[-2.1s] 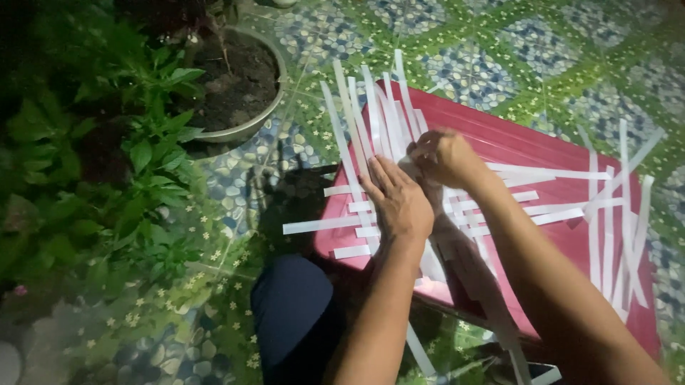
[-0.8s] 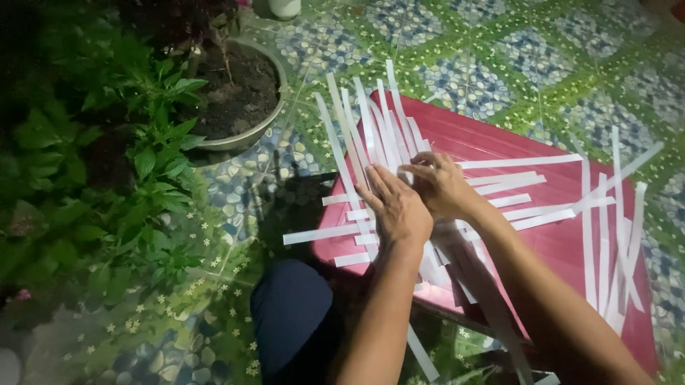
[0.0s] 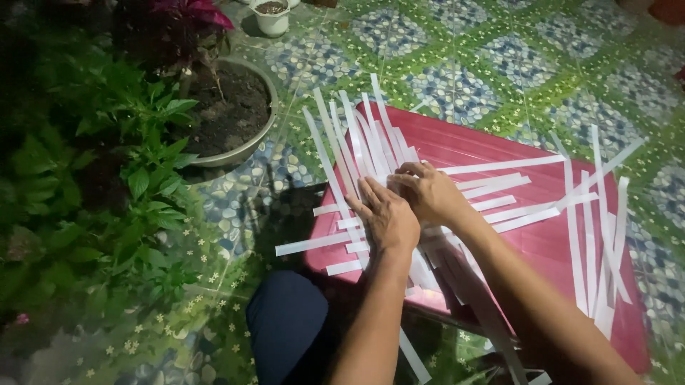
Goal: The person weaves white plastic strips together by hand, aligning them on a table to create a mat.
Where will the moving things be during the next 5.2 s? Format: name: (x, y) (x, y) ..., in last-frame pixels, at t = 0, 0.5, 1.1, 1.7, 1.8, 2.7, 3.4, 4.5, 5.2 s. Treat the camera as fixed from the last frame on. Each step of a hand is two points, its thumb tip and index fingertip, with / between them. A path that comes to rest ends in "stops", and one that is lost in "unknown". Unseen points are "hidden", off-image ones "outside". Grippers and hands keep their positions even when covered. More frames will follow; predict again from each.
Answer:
left hand: (393, 208)/(375, 187) (396, 209)/(378, 189) (397, 210)/(380, 188) (402, 202)/(367, 186) (398, 203)/(369, 190) (349, 210)/(336, 197) (365, 220)/(379, 183) (360, 222)/(364, 220) (362, 221)/(368, 215)
right hand: (400, 192)/(392, 180) (401, 196)/(395, 183) (407, 193)/(396, 181) (406, 196)/(394, 184) (406, 198)/(394, 183) (393, 203)/(381, 187) (386, 190)/(382, 185) (370, 160)/(375, 153) (377, 179)/(373, 163)

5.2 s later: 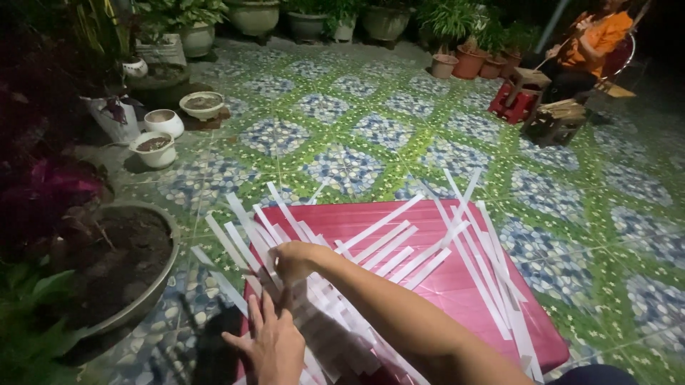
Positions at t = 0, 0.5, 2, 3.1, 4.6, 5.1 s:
white plastic strip: (349, 243) (351, 246) (348, 245) (365, 242) (354, 240) (350, 246)
left hand: (283, 332)/(290, 322) (283, 327)/(264, 296) (279, 323)/(272, 292) stops
right hand: (283, 285)/(277, 269) (292, 277)/(294, 276) (292, 288)/(280, 282) (350, 237)/(342, 229) (353, 244)/(350, 239) (355, 245)/(349, 243)

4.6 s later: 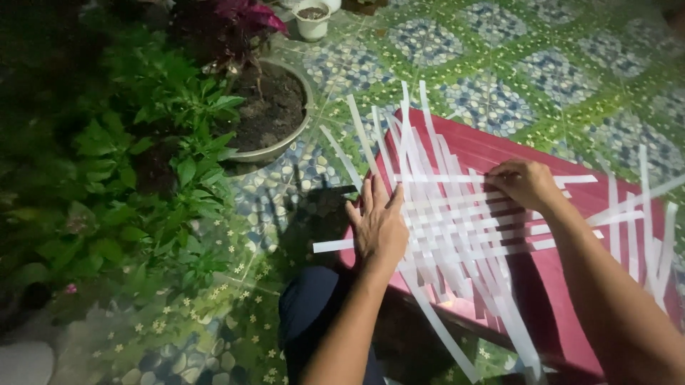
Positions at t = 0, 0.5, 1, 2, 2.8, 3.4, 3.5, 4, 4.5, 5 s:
white plastic strip: (492, 179) (486, 182) (488, 180) (479, 178) (464, 169) (460, 167) (466, 164) (466, 165) (471, 175) (470, 175)
left hand: (398, 213)/(401, 187) (397, 216)/(402, 187) (396, 208)/(359, 187) (401, 229)/(375, 187) (404, 221)/(373, 186) (404, 220)/(375, 185) (404, 216)/(375, 185) stops
right hand: (490, 182)/(488, 175) (493, 184)/(486, 178) (492, 180)/(485, 174) (392, 172)/(384, 169) (389, 198)/(385, 169) (399, 198)/(391, 171) (423, 187)/(413, 157) (495, 174)/(487, 157) (486, 171)/(482, 166) (482, 174)/(478, 170)

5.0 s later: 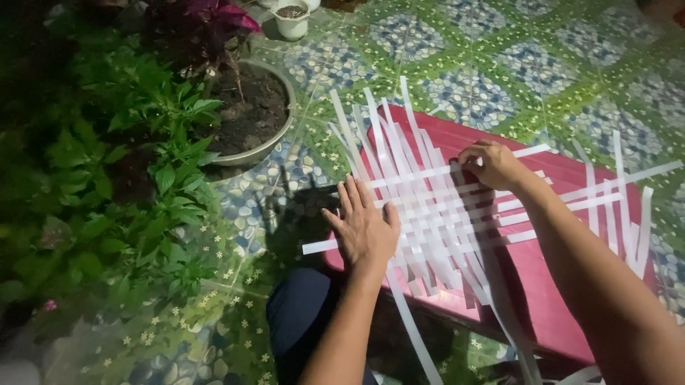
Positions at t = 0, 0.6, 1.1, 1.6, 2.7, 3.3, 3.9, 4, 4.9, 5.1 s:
white plastic strip: (454, 168) (460, 170) (459, 173) (458, 174) (467, 174) (458, 174) (451, 174) stops
right hand: (465, 166)/(460, 162) (474, 167)/(469, 162) (473, 170)/(468, 162) (471, 173)/(464, 169) (501, 172)/(499, 170) (488, 173)/(483, 170) (476, 173)/(469, 168) (472, 175)/(465, 169) (425, 190)/(422, 178) (414, 191)/(416, 180)

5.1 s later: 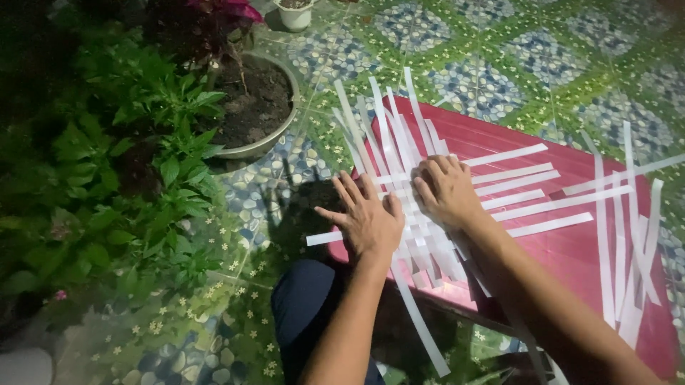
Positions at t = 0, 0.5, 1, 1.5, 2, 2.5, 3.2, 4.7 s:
white plastic strip: (449, 168) (453, 174) (455, 174) (458, 176) (456, 176) (460, 177) stops
left hand: (393, 198)/(364, 176) (391, 195)/(369, 185) (393, 194)/(370, 188) (393, 195)/(376, 193) (383, 202)/(378, 188) (385, 206)/(389, 195) (387, 205)/(390, 199) (436, 236)/(396, 193)
right hand: (417, 183)/(419, 171) (412, 191)/(417, 178) (421, 192)/(417, 183) (425, 191)/(420, 185) (426, 194)/(421, 187) (423, 194)/(421, 187) (418, 190)/(419, 188) (444, 236)/(425, 185)

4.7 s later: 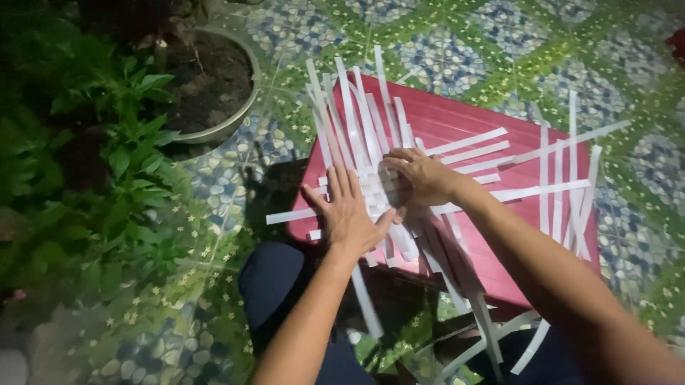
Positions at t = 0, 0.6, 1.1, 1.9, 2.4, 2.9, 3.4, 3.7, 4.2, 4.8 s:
woven mat of white strips: (390, 197) (395, 197) (393, 197) (393, 198) (393, 197) (391, 198) (394, 197) (395, 198) (404, 198) (406, 198)
left hand: (391, 212)/(352, 172) (398, 211)/(378, 175) (400, 211)/(379, 176) (397, 208)/(378, 173) (397, 207)/(372, 172) (398, 205)/(374, 174) (397, 205)/(375, 174) (400, 206)/(386, 173) stops
right hand: (402, 211)/(383, 162) (406, 216)/(385, 161) (403, 221)/(389, 166) (401, 228)/(387, 166) (403, 228)/(387, 167) (401, 229)/(387, 169) (400, 229)/(387, 169) (400, 229)/(388, 168) (449, 202)/(448, 177) (440, 206)/(439, 196)

